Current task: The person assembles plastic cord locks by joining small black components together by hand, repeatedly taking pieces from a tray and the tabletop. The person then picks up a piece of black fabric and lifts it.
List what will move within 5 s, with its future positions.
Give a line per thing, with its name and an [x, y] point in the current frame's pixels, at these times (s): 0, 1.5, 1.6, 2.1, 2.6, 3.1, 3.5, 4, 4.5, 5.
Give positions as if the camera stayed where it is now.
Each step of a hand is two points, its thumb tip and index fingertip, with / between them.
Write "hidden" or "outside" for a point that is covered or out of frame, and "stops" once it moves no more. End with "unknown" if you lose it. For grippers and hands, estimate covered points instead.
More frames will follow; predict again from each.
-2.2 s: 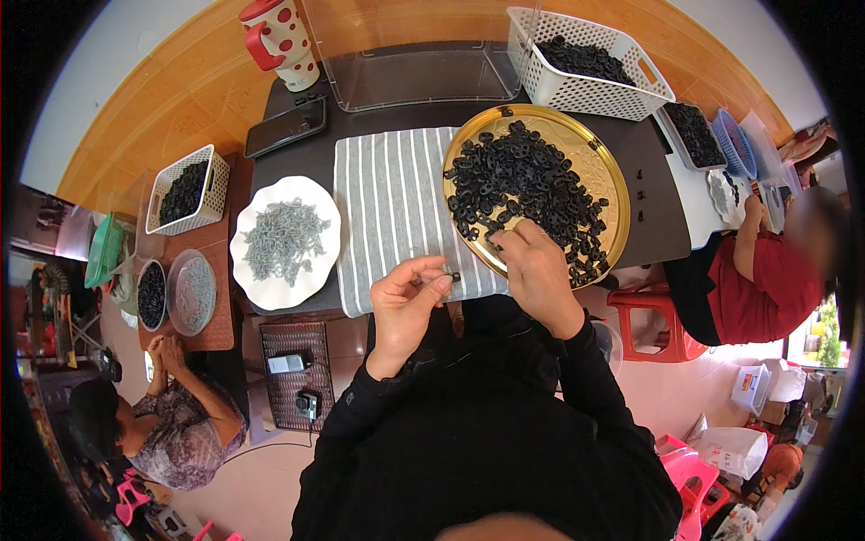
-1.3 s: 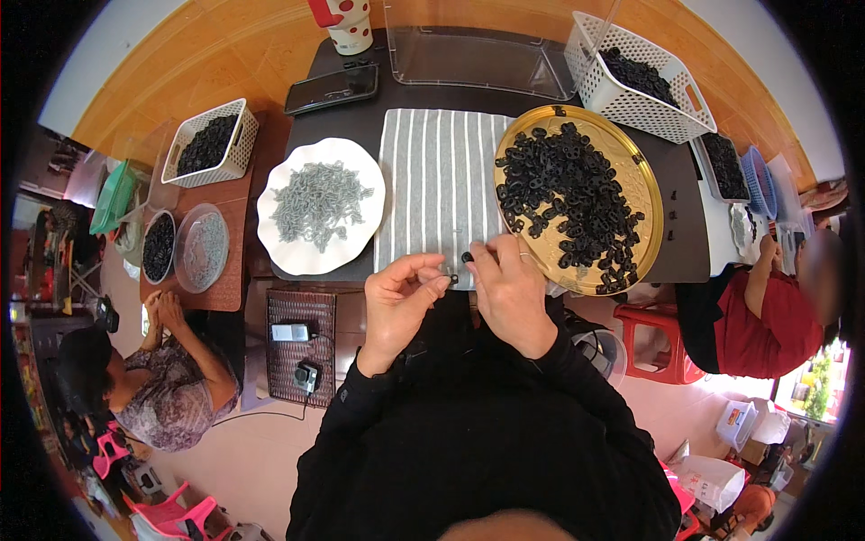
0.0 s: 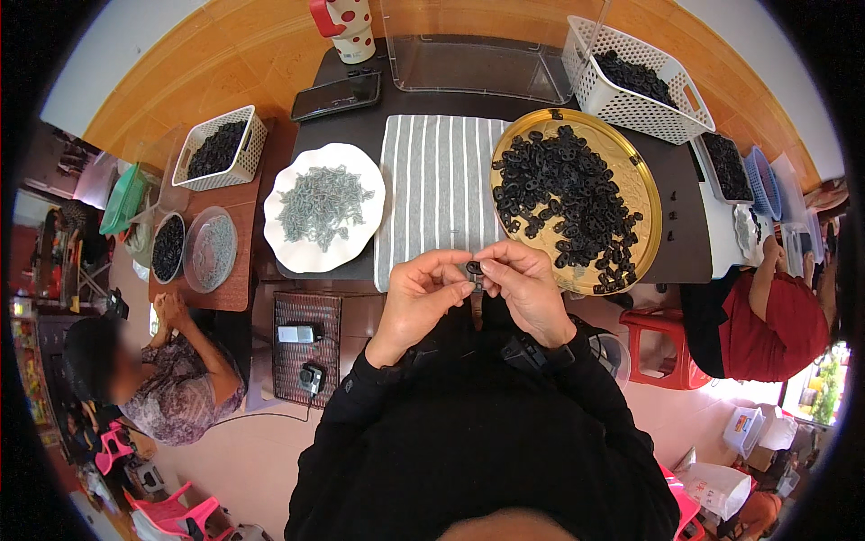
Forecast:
black oval cord lock housing: [473, 269] [473, 276] [473, 278] [473, 280] [475, 279] [476, 280] [478, 287] [489, 287] hidden hidden
left hand: [469, 286]/[472, 256] [464, 285]/[466, 266] [463, 285]/[466, 267] [463, 284]/[465, 269] [463, 285]/[466, 267] [467, 291]/[471, 270] [468, 294]/[473, 276] [476, 293]/[482, 272] [462, 283]/[467, 260] [454, 276]/[458, 259]
right hand: [486, 261]/[477, 256] [475, 292]/[474, 266] [474, 293]/[474, 267] [472, 298]/[472, 274] [473, 295]/[474, 274] [474, 293]/[479, 275] [479, 295]/[485, 281] [490, 295]/[496, 278] [574, 237]/[573, 214] [602, 207]/[602, 189]

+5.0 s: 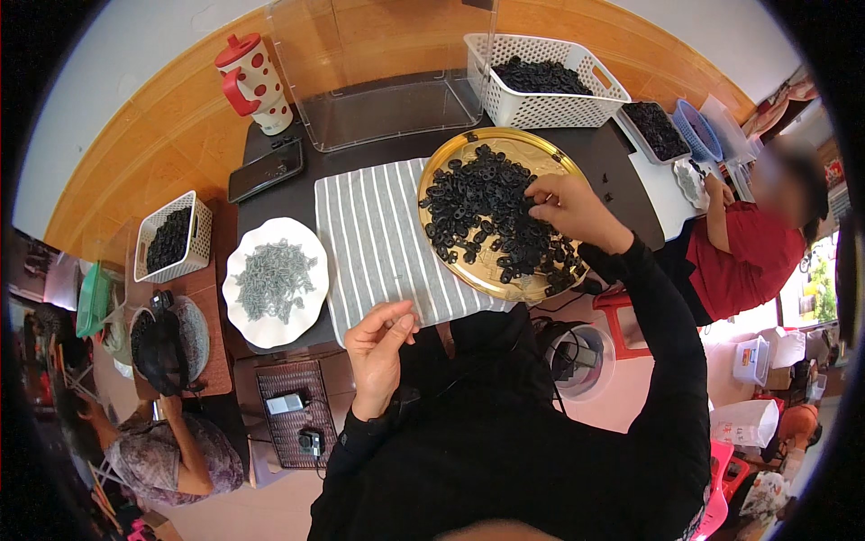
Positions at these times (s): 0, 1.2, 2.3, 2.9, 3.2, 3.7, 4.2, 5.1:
black oval cord lock housing: hidden [438, 310] hidden hidden hidden hidden [400, 290] [400, 290]
left hand: [409, 319]/[409, 303] [432, 315]/[435, 304] [410, 290]/[409, 270] [443, 279]/[452, 259] [443, 283]/[454, 269] [456, 290]/[462, 274] [458, 287]/[463, 273] [461, 291]/[470, 271]
right hand: [535, 214]/[531, 196] [487, 282]/[482, 273] [471, 281]/[456, 263] [484, 278]/[478, 255] [493, 280]/[484, 267] [500, 273]/[493, 264] [492, 292]/[481, 281] [507, 290]/[498, 276]

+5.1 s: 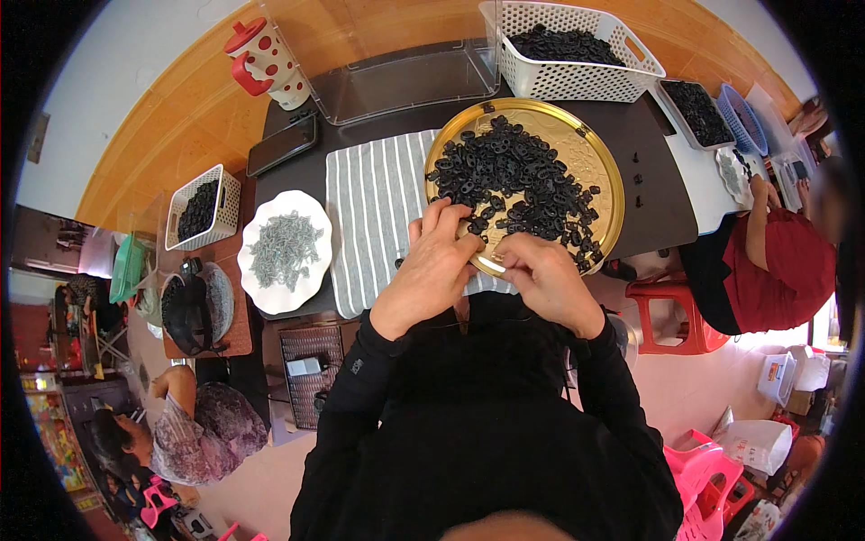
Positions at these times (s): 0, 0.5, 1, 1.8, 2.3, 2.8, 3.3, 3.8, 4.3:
black oval cord lock housing: [399, 264] [399, 264] [399, 264] [399, 264] [399, 264] [399, 264] [405, 265] [411, 267] [415, 271]
small black cord lock plunger: hidden hidden hidden [457, 274] [452, 282] [391, 298] [396, 297] [399, 295] [410, 293]
left hand: [466, 268]/[477, 247] [471, 245]/[481, 229] [465, 253]/[469, 249] [444, 273]/[444, 250] [443, 278]/[440, 265] [384, 301]/[377, 284] [389, 298]/[384, 282] [391, 295]/[388, 279] [405, 292]/[402, 272]
right hand: [515, 271]/[504, 255] [521, 262]/[515, 251] [506, 271]/[500, 260] [467, 264]/[463, 263] [459, 271]/[464, 274] [439, 268]/[435, 257] [427, 274]/[429, 269] [440, 267]/[427, 258] [428, 270]/[423, 263]

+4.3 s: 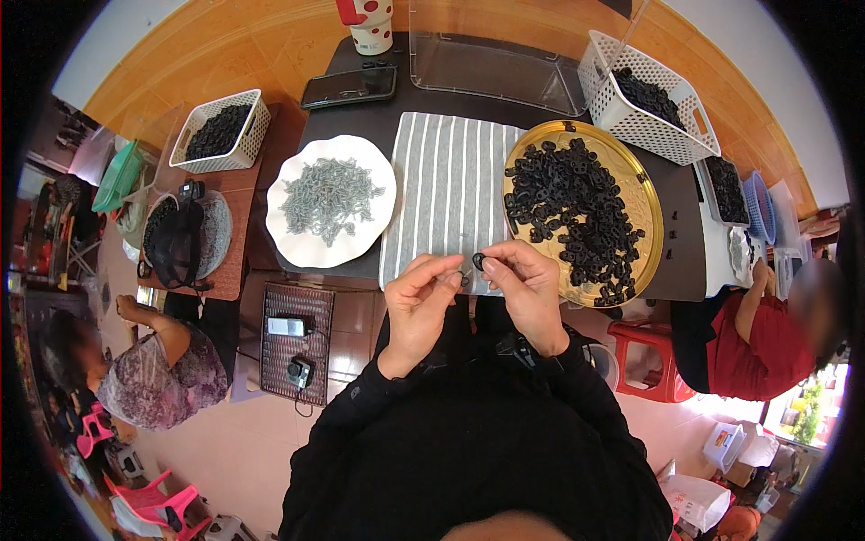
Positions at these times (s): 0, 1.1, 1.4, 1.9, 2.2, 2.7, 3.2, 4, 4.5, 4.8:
black oval cord lock housing: [478, 261] [472, 270] [471, 270] [473, 271] [475, 277] [484, 296] hidden hidden hidden hidden
small black cord lock plunger: [464, 281] [470, 282] [472, 282] [474, 278] [474, 281] [481, 298] hidden hidden hidden hidden
piece of black fabric: [615, 7] [615, 7] [615, 7] [615, 7] [615, 7] [615, 7] [615, 7] [615, 7] [615, 7] outside
left hand: [458, 279]/[462, 257] [462, 280]/[466, 257] [464, 282]/[466, 262] [465, 283]/[467, 257] [467, 288]/[472, 267] [476, 302]/[481, 282] [463, 316]/[474, 295] [214, 392]/[212, 335] [175, 241]/[183, 202] [248, 183]/[263, 159]
right hand: [485, 262]/[481, 254] [481, 270]/[473, 258] [482, 271]/[479, 266] [476, 283]/[475, 263] [476, 290]/[479, 269] [486, 299]/[490, 282] [633, 196]/[627, 184] [675, 101]/[669, 93] [635, 35]/[637, 11] [636, 0]/outside

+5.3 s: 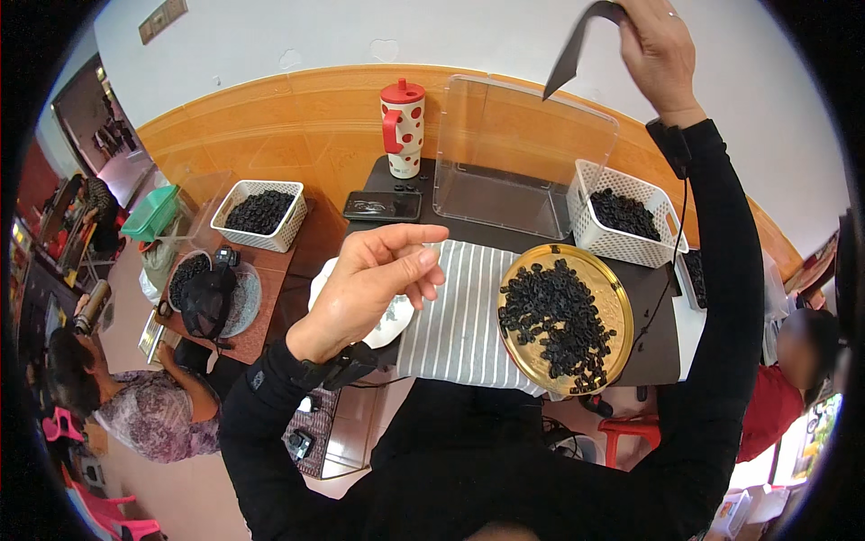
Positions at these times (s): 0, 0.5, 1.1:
piece of black fabric: [573, 49] [355, 376] [367, 258]
left hand: [433, 258]/[451, 244] [422, 331]/[446, 256] [273, 341]/[373, 296]
right hand: [629, 14]/[621, 8] [570, 265]/[547, 244] [691, 338]/[697, 331]

